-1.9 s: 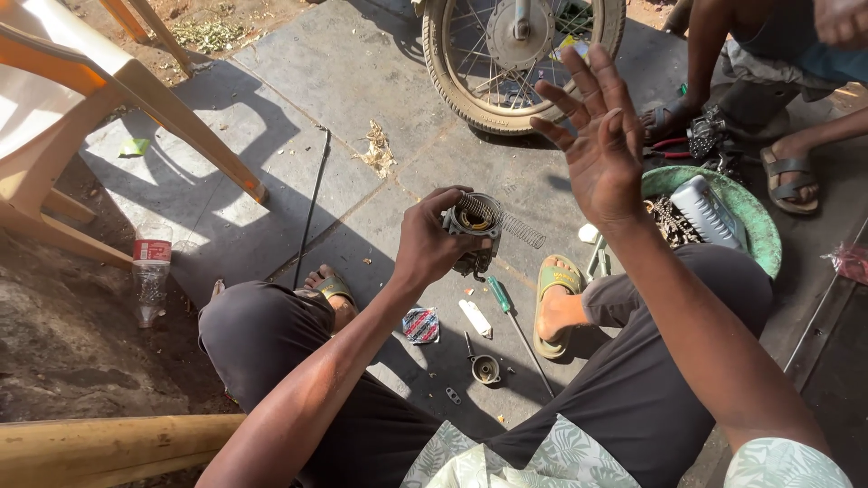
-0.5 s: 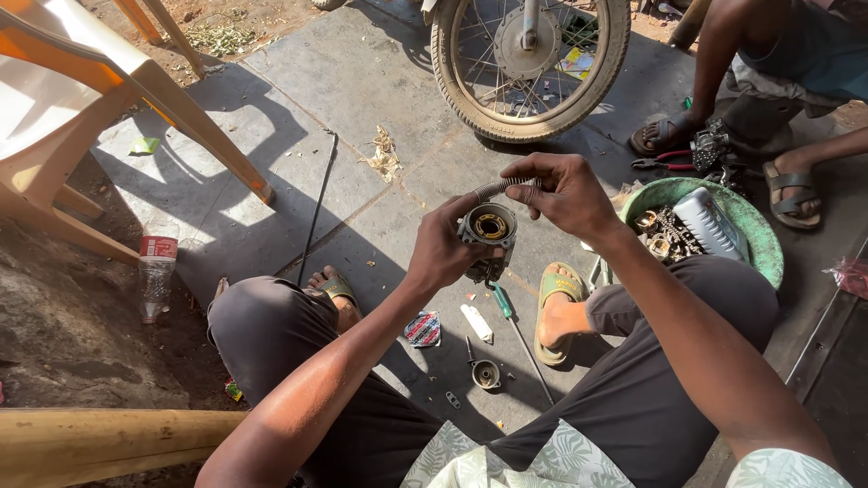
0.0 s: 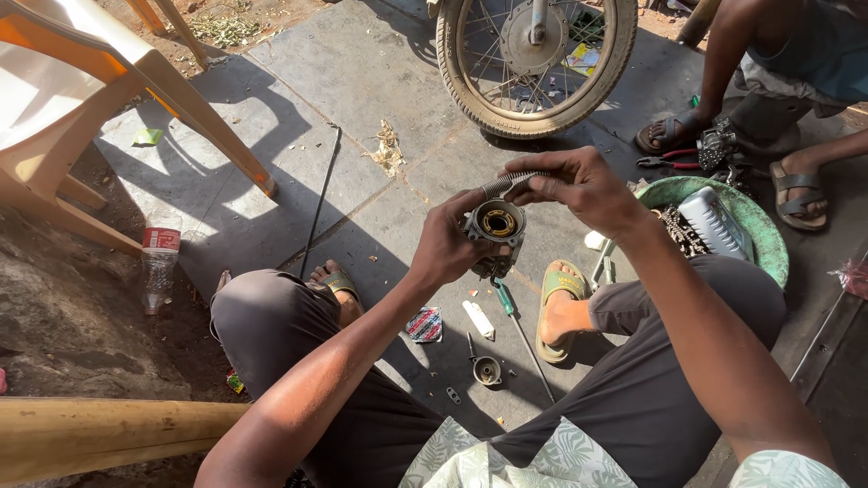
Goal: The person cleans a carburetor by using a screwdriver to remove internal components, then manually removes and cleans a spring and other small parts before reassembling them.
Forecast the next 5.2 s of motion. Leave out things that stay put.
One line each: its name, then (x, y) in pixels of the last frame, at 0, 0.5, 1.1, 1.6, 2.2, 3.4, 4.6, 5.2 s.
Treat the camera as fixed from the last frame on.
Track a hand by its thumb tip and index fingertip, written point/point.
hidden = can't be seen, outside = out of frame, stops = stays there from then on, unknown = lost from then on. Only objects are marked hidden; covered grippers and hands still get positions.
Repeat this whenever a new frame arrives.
long metal coil spring: (515, 178) (527, 172) (514, 177) (504, 189) (501, 198) (586, 166) (496, 225) (499, 231)
left hand: (509, 254)/(503, 197) (507, 249)/(498, 190) (512, 251)/(503, 190) (513, 260)/(513, 199) (517, 261)/(515, 206) (515, 258)/(506, 162) (504, 250)/(478, 152) (508, 258)/(492, 161)
right hand: (528, 186)/(512, 168) (542, 164)/(538, 152) (534, 178)/(527, 163) (514, 193)/(504, 178) (504, 210)/(491, 193) (566, 135)/(552, 118) (501, 247)/(483, 210) (503, 257)/(489, 217)

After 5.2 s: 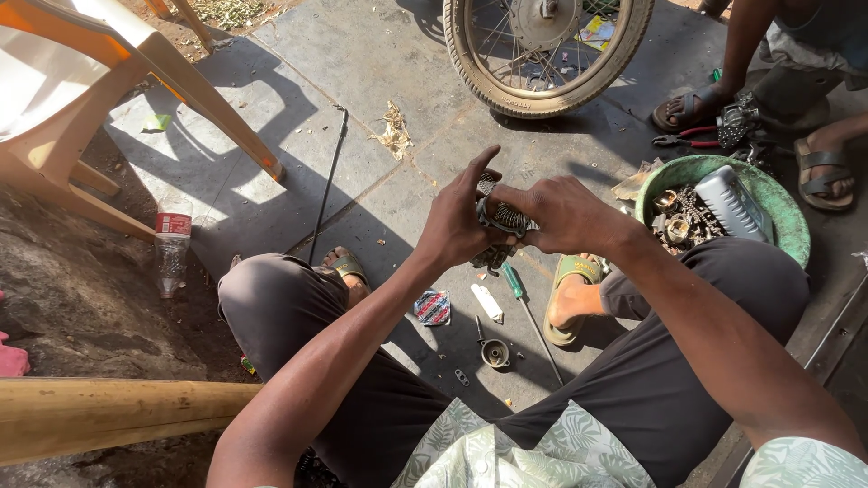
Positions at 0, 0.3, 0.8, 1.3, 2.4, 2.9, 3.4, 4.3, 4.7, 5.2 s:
metal carburetor body: (499, 221) (504, 221) (500, 210) (490, 203) (508, 221) (511, 228) (510, 225) (515, 220) (524, 244) (537, 228)
long metal coil spring: (506, 217) (511, 219) (512, 209) (522, 182) (531, 153) (547, 159) (541, 152) (538, 174) (529, 195) (526, 189)
left hand: (515, 245)/(498, 146) (517, 249)/(502, 152) (516, 231)/(490, 119) (509, 224)/(477, 127) (514, 249)/(513, 168) (513, 255)/(519, 179) (513, 255)/(516, 179) (522, 249)/(526, 187) (527, 275)/(535, 206) (542, 257)/(535, 200)
right hand: (510, 244)/(495, 203) (512, 250)/(495, 205) (509, 229)/(497, 193) (507, 228)/(503, 180) (524, 161)/(524, 150) (545, 167)/(537, 147) (549, 160)/(545, 139) (550, 187)/(544, 162) (531, 206)/(524, 189) (522, 214)/(512, 181)

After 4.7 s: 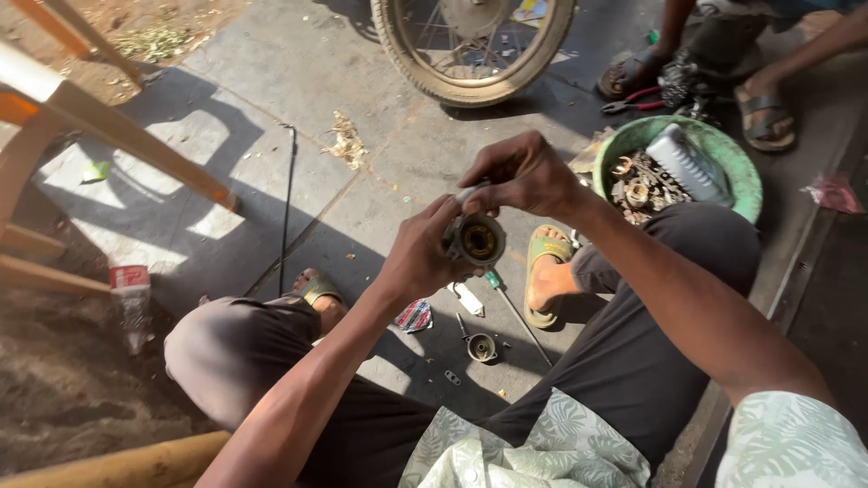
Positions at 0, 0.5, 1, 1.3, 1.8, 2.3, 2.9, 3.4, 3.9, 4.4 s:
metal carburetor body: (476, 243) (484, 225) (476, 232) (474, 236) (477, 238) (474, 237) (469, 248) (467, 240) stops
long metal coil spring: (472, 192) (466, 188) (467, 188) (465, 185) (461, 173) (461, 167) (460, 186) (462, 178) (466, 180) (470, 170)
left hand: (484, 273)/(480, 203) (494, 253)/(477, 198) (486, 261)/(471, 195) (483, 260)/(473, 186) (484, 261)/(477, 184) (483, 260)/(472, 180) (475, 273)/(467, 176) (471, 265)/(469, 183) stops
right hand: (474, 204)/(465, 188) (467, 213)/(452, 181) (472, 211)/(455, 179) (467, 202)/(458, 175) (471, 172)/(484, 159) (477, 174)/(474, 150) (473, 194)/(463, 172) (473, 183)/(466, 163) (479, 184)/(472, 163) (483, 173)/(475, 152)

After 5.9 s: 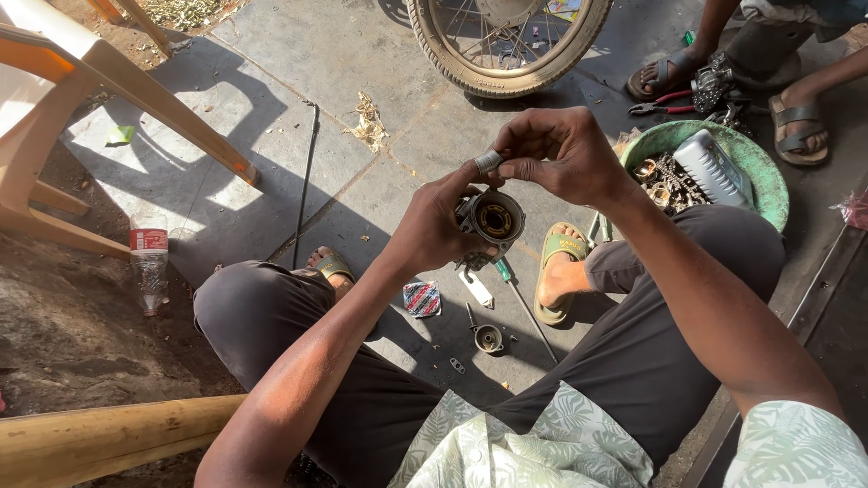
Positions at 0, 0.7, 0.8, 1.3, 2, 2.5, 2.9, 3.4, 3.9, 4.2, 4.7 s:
metal carburetor body: (492, 224) (493, 226) (492, 226) (492, 229) (490, 225) (493, 224) (489, 215) (491, 221) (489, 232) (472, 227) (494, 232)
long metal coil spring: (490, 161) (492, 166) (491, 166) (513, 156) (521, 145) (518, 148) (521, 136) (529, 131) (505, 164) (515, 136) (513, 160)
left hand: (496, 252)/(498, 164) (497, 255)/(503, 173) (498, 255)/(503, 173) (496, 257)/(499, 170) (496, 254)/(499, 174) (498, 251)/(500, 171) (496, 247)/(495, 168) (496, 249)/(495, 169) (493, 257)/(494, 181) (481, 256)/(482, 173) (499, 255)/(504, 183)
right hand: (502, 169)/(497, 149) (498, 164)/(492, 157) (498, 164)/(491, 159) (496, 179)/(488, 155) (529, 147)/(527, 125) (519, 160)/(514, 136) (534, 133)/(533, 114) (540, 130)/(539, 109) (483, 188)/(476, 169) (507, 151)/(505, 128) (502, 181)/(495, 161)

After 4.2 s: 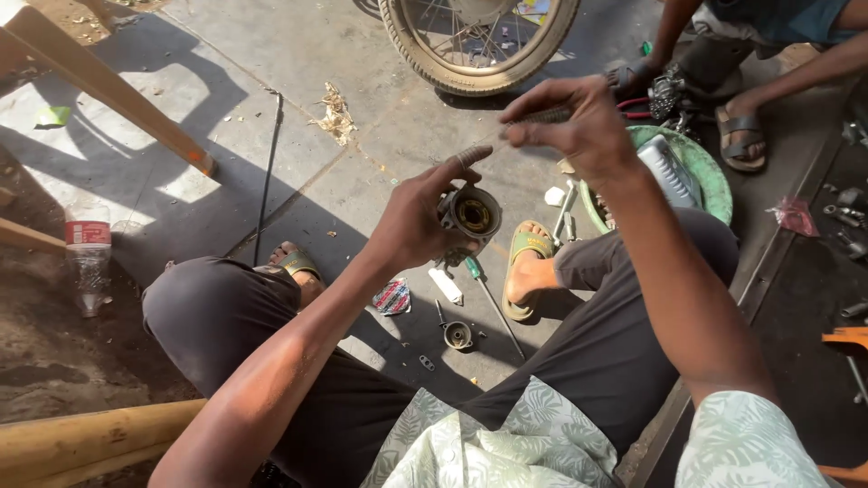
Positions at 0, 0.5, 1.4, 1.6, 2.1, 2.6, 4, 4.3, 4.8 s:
metal carburetor body: (469, 218) (491, 224) stops
long metal coil spring: (518, 127) (515, 151) (501, 166) (503, 169) (506, 156) (503, 167) (510, 185) (525, 187) (570, 135)
left hand: (477, 248)/(482, 163) (495, 248)/(505, 174) (491, 255)/(506, 175) (490, 257)/(508, 177) (492, 256)/(505, 177) (490, 260)/(505, 173) (489, 262)/(507, 189) stops
right hand: (510, 142)/(508, 118) (503, 172)/(497, 152) (507, 168)/(504, 151) (506, 166)/(503, 152) (519, 155)/(509, 139) (516, 172)/(505, 151) (505, 214)/(483, 180) (531, 207)/(510, 174) (569, 152)/(564, 124)

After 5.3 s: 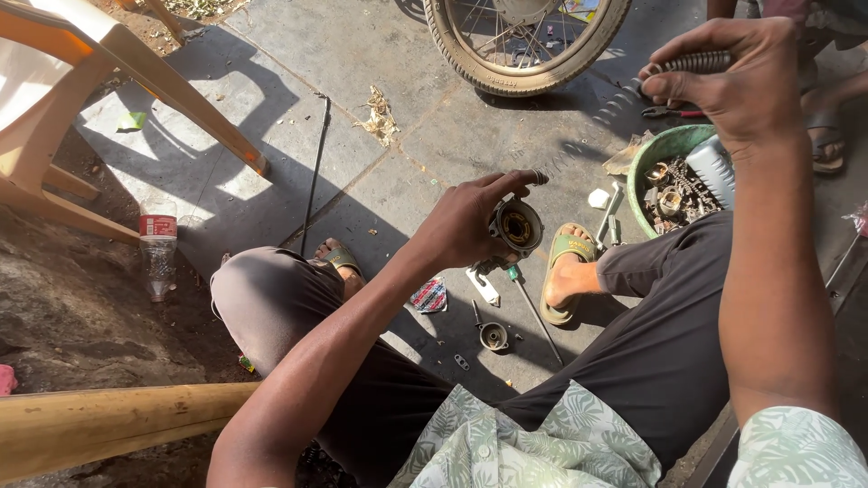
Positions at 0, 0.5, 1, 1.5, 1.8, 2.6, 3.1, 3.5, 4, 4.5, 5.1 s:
metal carburetor body: (514, 229) (520, 229) (521, 231) (520, 221) (516, 211) (512, 216) (513, 215) (518, 226) (513, 215) (516, 221) (517, 227)
long metal coil spring: (640, 89) (670, 70) (685, 83) (606, 102) (571, 112) (538, 140) (550, 130) (540, 166) (528, 147) (526, 147) (526, 157)
left hand: (509, 255)/(540, 176) (511, 256)/(546, 174) (515, 259)/(549, 178) (522, 252)/(538, 166) (521, 241)/(523, 141) (517, 244)/(520, 153) (515, 244)/(523, 162) (519, 253)/(531, 177) (519, 245)/(523, 157) (518, 249)/(525, 167) (519, 255)/(527, 172)
right hand: (650, 85)/(659, 58) (708, 34)/(726, 25) (814, 11)/(805, 29) (650, 49)/(671, 39) (586, 90)/(598, 76) (532, 145)/(536, 128) (558, 109)/(552, 103) (536, 128)/(514, 128) (555, 113)/(516, 118) (550, 122)/(513, 125) (527, 155)/(498, 133)

